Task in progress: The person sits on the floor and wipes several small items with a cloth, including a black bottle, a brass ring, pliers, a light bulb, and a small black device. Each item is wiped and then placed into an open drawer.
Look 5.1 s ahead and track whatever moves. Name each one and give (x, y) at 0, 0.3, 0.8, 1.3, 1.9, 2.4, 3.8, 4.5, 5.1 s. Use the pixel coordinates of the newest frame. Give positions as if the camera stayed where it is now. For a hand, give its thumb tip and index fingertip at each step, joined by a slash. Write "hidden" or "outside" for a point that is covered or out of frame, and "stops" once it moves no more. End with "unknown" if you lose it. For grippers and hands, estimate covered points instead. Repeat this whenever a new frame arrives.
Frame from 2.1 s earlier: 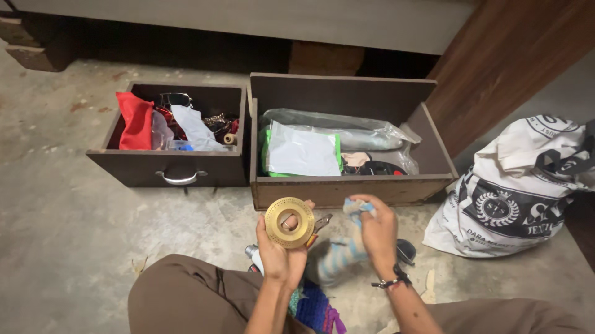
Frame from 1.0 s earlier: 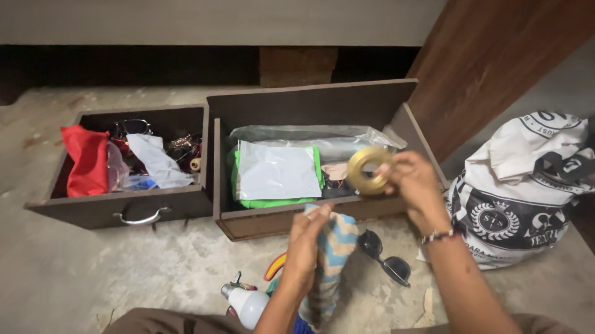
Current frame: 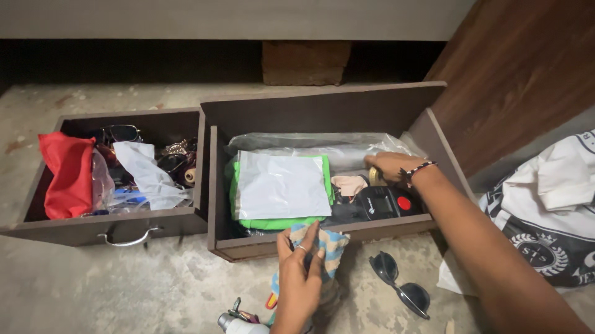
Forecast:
blue and beige striped cloth: (325, 260) (324, 261) (327, 267) (368, 308) outside outside outside outside outside
yellow and red handled pliers: (271, 301) (271, 301) (271, 301) (271, 301) (271, 301) (271, 301) (295, 290) (322, 301) (313, 300)
small green-handled cutters: (238, 308) (238, 308) (238, 308) hidden hidden (232, 315) outside stops
left hand: (319, 254)/(317, 223) (317, 255)/(316, 223) (323, 250)/(309, 223) (270, 285)/(269, 265) (236, 288)/(234, 279) (234, 294)/(223, 286) (295, 292)/(277, 278) (314, 289)/(319, 279) (305, 305)/(301, 290)
right hand: (379, 172)/(367, 170) (379, 175)/(369, 171) (338, 256)/(331, 213) (349, 279)/(345, 252) (380, 305)/(380, 280) (371, 312)/(370, 286) (367, 321)/(365, 292) (372, 315)/(373, 287) outside/(329, 330)

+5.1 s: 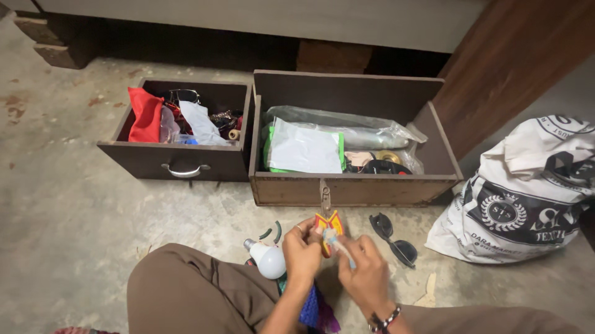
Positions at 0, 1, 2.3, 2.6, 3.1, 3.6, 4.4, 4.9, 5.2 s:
blue and beige striped cloth: (338, 248) (327, 224) (328, 206) (320, 241) (329, 272) (331, 206) (328, 200) (337, 200) (347, 285)
yellow and red handled pliers: (328, 219) (328, 212) (325, 232) (315, 220) (313, 222) (326, 234) (322, 237) (327, 250) (329, 245)
left hand: (321, 228)/(318, 219) (306, 220)/(319, 214) (315, 226)/(318, 218) (302, 223)/(304, 214) (297, 211)/(321, 206) (312, 212)/(338, 225) (308, 215)/(327, 209) (320, 215)/(339, 221) (330, 221)/(344, 221)
right hand: (342, 252)/(340, 236) (330, 242)/(324, 226) (335, 206)/(331, 194) (325, 251)/(317, 237) (323, 240)/(323, 226) (341, 207)/(333, 191) (331, 205)/(327, 192) (334, 199)/(334, 184) (341, 185)/(345, 192)

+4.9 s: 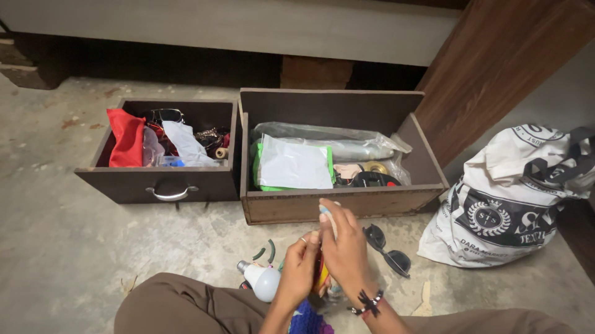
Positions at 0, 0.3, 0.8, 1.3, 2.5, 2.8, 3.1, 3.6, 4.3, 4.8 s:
blue and beige striped cloth: (328, 218) (343, 304) (348, 276) (338, 287) (339, 289) (345, 289) (358, 289) (366, 284) (378, 285) (389, 274)
yellow and red handled pliers: (322, 269) (323, 264) (327, 253) (308, 246) (317, 231) (317, 233) (326, 236) (329, 237) (316, 236) (326, 211)
left hand: (312, 234)/(331, 238) (323, 239)/(336, 238) (311, 236)/(334, 241) (290, 228)/(309, 236) (299, 227)/(321, 249) (310, 233)/(322, 252) (322, 239)/(334, 257) (306, 239)/(334, 263) (253, 219)/(278, 249) (288, 202)/(297, 241)
right hand: (325, 217)/(324, 203) (331, 202)/(335, 208) (342, 215)/(337, 204) (338, 237)/(334, 230) (327, 245)/(325, 232) (326, 252)/(327, 243) (336, 264)/(333, 252) (344, 267)/(343, 254) (376, 259)/(375, 240) (367, 243)/(367, 225)

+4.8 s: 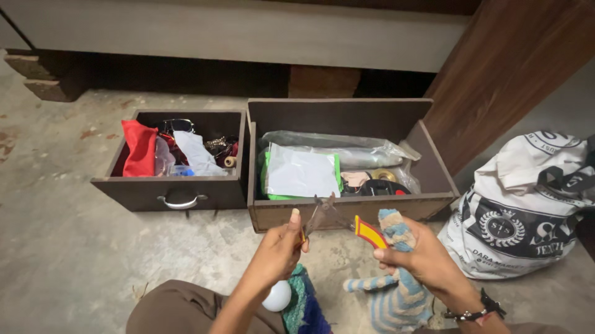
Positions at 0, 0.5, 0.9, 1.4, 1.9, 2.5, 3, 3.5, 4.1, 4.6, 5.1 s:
blue and beige striped cloth: (398, 286) (411, 271) (342, 202) (368, 246) (372, 282) (359, 249) (356, 264) (345, 279) (359, 262) (346, 221) (338, 279)
yellow and red handled pliers: (333, 221) (336, 215) (332, 235) (331, 229) (328, 240) (322, 230) (328, 222) (318, 218) (312, 216) (316, 223) (313, 233)
left hand: (295, 211)/(304, 251) (306, 210)/(311, 247) (319, 228)/(326, 253) (310, 240)/(314, 259) (313, 250)/(306, 265) (313, 245)/(305, 246) (331, 256)/(315, 250) (324, 252)/(312, 248) (316, 246)/(308, 245) (295, 237)/(311, 260) (295, 236)/(314, 257)
right hand: (375, 254)/(375, 235) (395, 224)/(397, 211) (349, 215)/(349, 203) (352, 200)/(348, 189) (335, 228)/(334, 227) (366, 194)/(361, 187) (355, 205)/(353, 202) (341, 230)/(341, 225) (382, 208)/(374, 202) (343, 219)/(343, 209) (343, 223)/(338, 214)

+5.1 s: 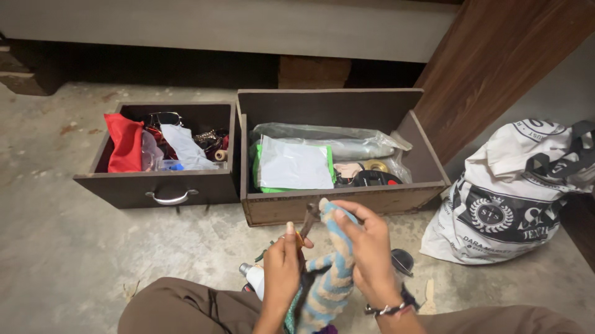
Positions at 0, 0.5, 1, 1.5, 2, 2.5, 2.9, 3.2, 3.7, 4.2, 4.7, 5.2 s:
blue and beige striped cloth: (333, 269) (316, 263) (323, 287) (333, 268) (347, 264) (333, 204) (349, 274) (347, 286) (356, 293) (347, 299) (345, 304) (362, 289)
yellow and red handled pliers: (307, 225) (312, 213) (327, 226) (300, 212) (311, 223) (305, 218) (299, 215) (297, 217) (309, 229) (300, 236) (281, 235) (305, 234)
left hand: (289, 228)/(309, 248) (277, 224)/(295, 221) (294, 233)/(311, 233) (274, 226)/(290, 235) (310, 236)/(315, 235) (293, 230)/(306, 239) (281, 227)/(298, 234) (277, 226)/(296, 231) (274, 226)/(319, 216) (264, 232)/(324, 223) (251, 226)/(297, 224) (274, 222)/(324, 218)
right hand: (337, 214)/(332, 205) (320, 261)/(314, 250) (320, 242)/(310, 235) (328, 244)/(327, 230) (334, 207)/(334, 202) (336, 206)/(334, 198) (330, 226)/(332, 214) (338, 234)/(336, 229) (355, 234)/(346, 235) (335, 249)/(329, 249) (332, 260)/(333, 255) (356, 241)/(354, 227)

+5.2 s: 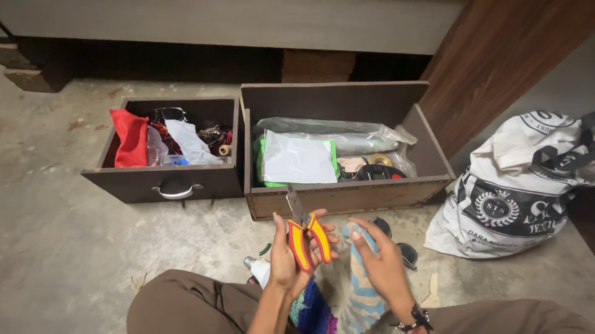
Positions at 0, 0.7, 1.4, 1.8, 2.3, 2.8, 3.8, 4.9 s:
blue and beige striped cloth: (361, 283) (416, 248) (411, 231) (417, 216) (413, 218) (409, 219) (408, 219) (404, 218)
yellow and red handled pliers: (304, 228) (356, 204) (361, 153) (371, 149) (374, 152) stops
left hand: (273, 216)/(323, 212) (357, 227)/(340, 187) (362, 161)/(352, 141) (364, 158)/(366, 133) (369, 160)/(376, 134) (361, 159)/(360, 155) (361, 162)/(359, 150) (361, 173)/(357, 143)
right hand: (355, 235)/(354, 221) (436, 202)/(428, 195) (445, 188)/(435, 183) (449, 182)/(438, 175) (445, 184)/(434, 178) (439, 182)/(429, 178) (434, 183)/(425, 179) (415, 197)/(421, 174)

